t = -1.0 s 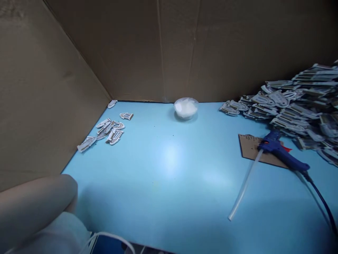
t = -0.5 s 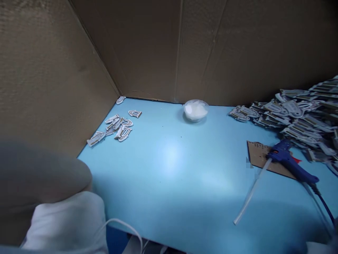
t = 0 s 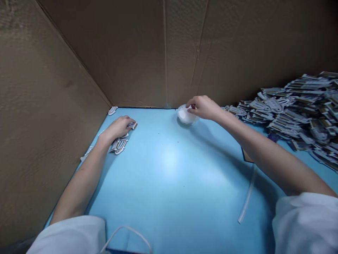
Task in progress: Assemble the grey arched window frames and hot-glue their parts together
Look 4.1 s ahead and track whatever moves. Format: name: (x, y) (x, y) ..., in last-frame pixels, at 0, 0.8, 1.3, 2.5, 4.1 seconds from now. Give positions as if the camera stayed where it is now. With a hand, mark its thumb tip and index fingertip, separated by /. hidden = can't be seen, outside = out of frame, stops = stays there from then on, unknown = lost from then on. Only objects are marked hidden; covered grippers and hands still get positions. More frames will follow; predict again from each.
grey arched window frame: (132, 126) (180, 151) (187, 165) (201, 158) (202, 159)
small translucent film pane: hidden (187, 106) (192, 101) (202, 158) (203, 161)
left hand: (131, 128)/(136, 125) (181, 155)/(182, 153) (193, 166)/(187, 164) (203, 168)/(203, 141) (120, 144)/(116, 144)
right hand: (190, 111)/(186, 110) (187, 105)/(183, 105) (193, 98)/(191, 99) (203, 156)/(200, 156) (182, 107)/(180, 107)

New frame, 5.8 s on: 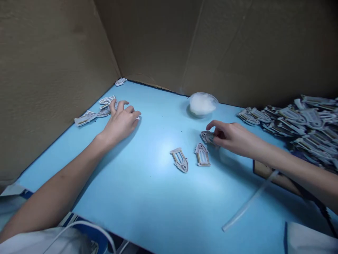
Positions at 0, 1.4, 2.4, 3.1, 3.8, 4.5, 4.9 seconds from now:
grey arched window frame: (208, 138) (216, 153) (219, 155) stops
grey arched window frame: (136, 118) (175, 158) (178, 155) stops
grey arched window frame: hidden hidden (136, 129) (166, 162) (167, 159) stops
small translucent film pane: hidden hidden hidden hidden (196, 94) (196, 82) (239, 141)
left hand: (137, 117)/(139, 117) (180, 166)/(177, 148) (136, 125)/(138, 127) (162, 165)/(172, 161) (196, 93)/(195, 92) (198, 80)/(196, 80) (255, 136)/(231, 135)
right hand: (212, 137)/(205, 131) (225, 164)/(218, 160) (230, 170)/(222, 166) (228, 169)/(221, 168) (235, 164)/(227, 165) (234, 164)/(225, 166) (236, 166)/(231, 160)

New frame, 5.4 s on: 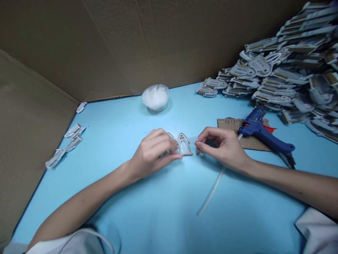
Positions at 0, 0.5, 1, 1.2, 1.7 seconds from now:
small translucent film pane: (192, 141) (187, 145) (185, 142) (184, 142) (184, 145)
left hand: (184, 160)/(175, 158) (179, 178)/(172, 179) stops
right hand: (195, 144)/(198, 147) (189, 146)/(192, 145) (190, 141)/(185, 139) (186, 140)/(183, 138) (185, 144)/(183, 142)

